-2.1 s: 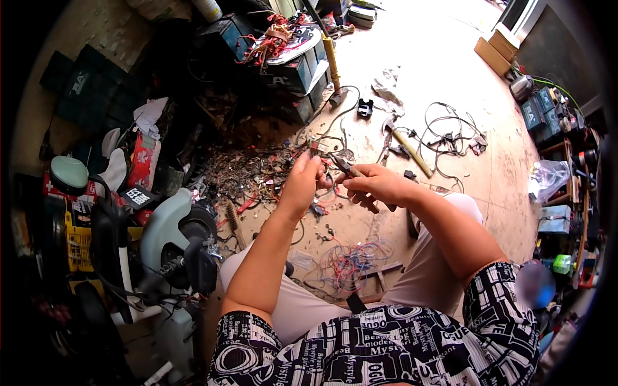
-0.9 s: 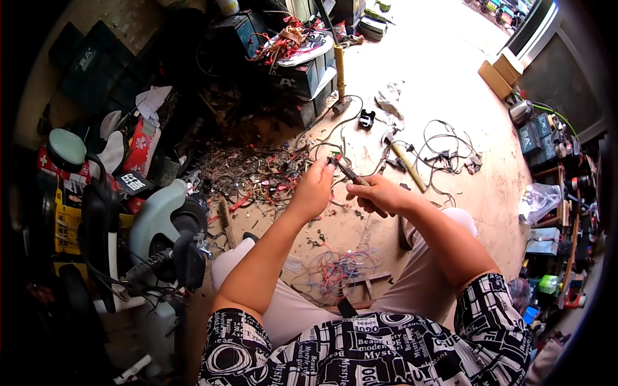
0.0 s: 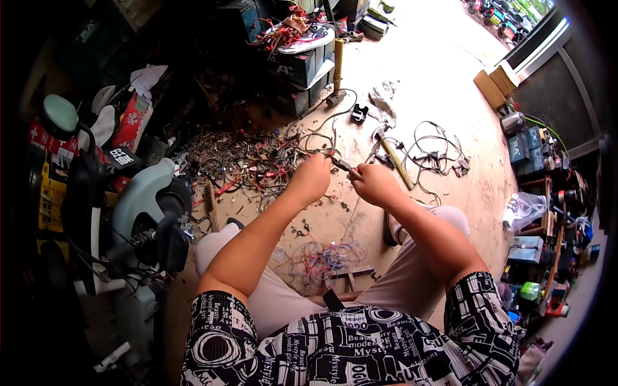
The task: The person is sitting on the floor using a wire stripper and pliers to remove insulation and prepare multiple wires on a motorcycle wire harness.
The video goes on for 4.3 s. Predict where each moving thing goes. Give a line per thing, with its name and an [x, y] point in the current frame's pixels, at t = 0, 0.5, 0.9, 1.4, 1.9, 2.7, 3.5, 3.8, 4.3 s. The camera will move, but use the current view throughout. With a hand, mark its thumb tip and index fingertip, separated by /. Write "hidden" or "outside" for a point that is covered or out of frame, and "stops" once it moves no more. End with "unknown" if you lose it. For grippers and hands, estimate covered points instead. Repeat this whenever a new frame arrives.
small circuit board connector with wires: [330, 154] [326, 143] [326, 143] [324, 143] [331, 146] [334, 143] [323, 144] stops
left hand: [329, 162]/[322, 169] [326, 148]/[327, 160] [328, 150]/[328, 159] [325, 150]/[319, 155] [327, 154]/[320, 154] [331, 155]/[322, 154] [318, 152]/[320, 157] [319, 153]/[321, 156] [322, 153]/[319, 152]
right hand: [351, 176]/[360, 181] [339, 173]/[346, 185] [343, 176]/[347, 183] [344, 175]/[353, 181] [339, 176]/[347, 189] [340, 170]/[349, 190] [338, 179]/[351, 190] stops

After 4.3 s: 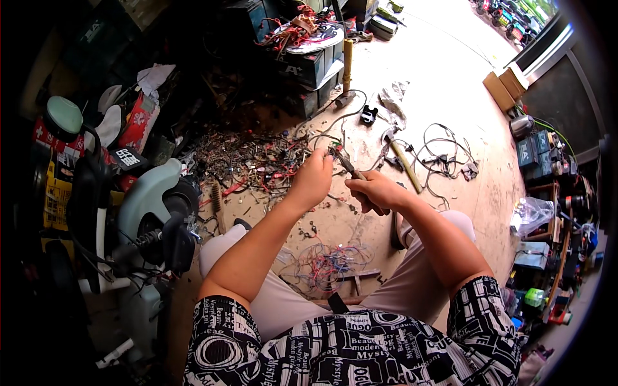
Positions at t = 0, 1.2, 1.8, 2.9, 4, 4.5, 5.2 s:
dark metal pliers: [357, 176] [368, 162] [369, 151] [355, 174] [353, 178] stops
small circuit board connector with wires: [335, 148] [328, 152] [346, 157] [332, 149] [329, 144] [332, 150] [330, 152]
left hand: [331, 156]/[328, 154] [323, 153]/[323, 163] [346, 162]/[345, 171] [327, 154]/[326, 159] [323, 151]/[328, 164] stops
right hand: [348, 181]/[362, 195] [365, 168]/[370, 175] [356, 156]/[355, 163] [349, 176]/[345, 187] [345, 187]/[350, 195] [349, 185]/[347, 195] [348, 190]/[344, 201]

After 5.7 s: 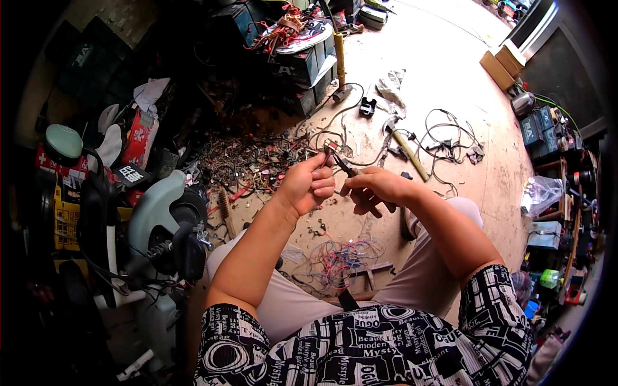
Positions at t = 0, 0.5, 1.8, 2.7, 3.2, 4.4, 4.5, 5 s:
right hand: [350, 182]/[347, 196] [348, 181]/[347, 193] [361, 176]/[370, 175] [358, 176]/[369, 173] [354, 176]/[368, 179] [348, 185]/[364, 196] [348, 185]/[363, 196] [358, 175]/[374, 177]

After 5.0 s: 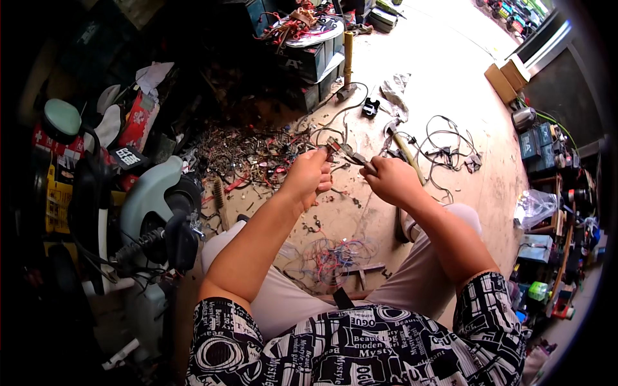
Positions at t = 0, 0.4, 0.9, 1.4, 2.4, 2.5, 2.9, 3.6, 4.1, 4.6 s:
small circuit board connector with wires: [333, 145] [336, 143] [340, 147] [339, 147] [342, 145] [341, 146] [345, 149] stops
left hand: [326, 148]/[328, 159] [331, 151]/[328, 161] [337, 154]/[331, 163] [336, 154]/[334, 165] [337, 155]/[334, 162] [336, 154]/[333, 161] [338, 157]/[334, 164] [341, 161]/[337, 168] [337, 160]/[334, 166] [337, 163]/[340, 170]
right hand: [362, 174]/[377, 177] [354, 179]/[362, 188] [358, 181]/[363, 191] stops

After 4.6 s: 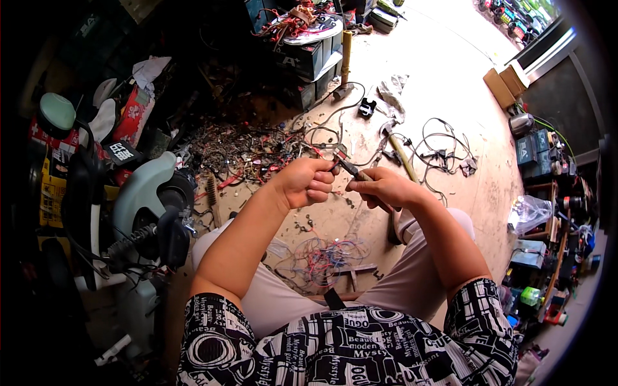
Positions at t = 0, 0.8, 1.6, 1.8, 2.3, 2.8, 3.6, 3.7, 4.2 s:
right hand: [354, 187]/[355, 195] [355, 178]/[364, 184] [349, 181]/[365, 195] [350, 181]/[355, 197] [349, 182]/[354, 196] [348, 183]/[364, 192] [347, 185]/[351, 198] stops

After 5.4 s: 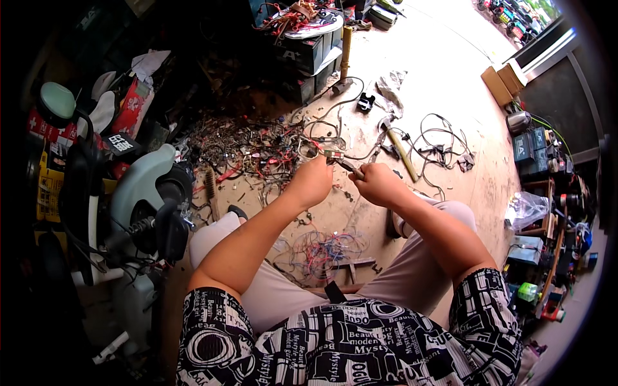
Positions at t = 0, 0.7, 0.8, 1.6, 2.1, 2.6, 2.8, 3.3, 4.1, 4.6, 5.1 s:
dark metal pliers: [356, 173] [355, 170] [356, 170] [356, 170] [353, 173] [356, 174] [367, 160] [368, 157] [368, 184] [363, 170] [347, 191]
small circuit board connector with wires: [332, 154] [336, 143] [337, 143] [336, 143] [332, 149] [333, 144] [326, 143] [355, 161] [354, 191] [334, 172] [319, 172]
left hand: [333, 167]/[323, 169] [334, 151]/[331, 161] [334, 152]/[333, 162] [335, 153]/[334, 162] [337, 158]/[334, 167] [328, 154]/[324, 162] [324, 151]/[320, 160] [333, 185]/[331, 191] [338, 218]/[337, 219] [326, 179]/[328, 189] [312, 172]/[319, 181]
right hand: [351, 176]/[365, 182] [347, 176]/[354, 190] [347, 176]/[355, 190] [345, 177]/[363, 191] [344, 178]/[354, 192] [347, 182]/[361, 192] [356, 166]/[362, 173] [355, 172]/[356, 164] [353, 201]/[356, 191] [349, 178]/[347, 182] [343, 199]/[343, 205]

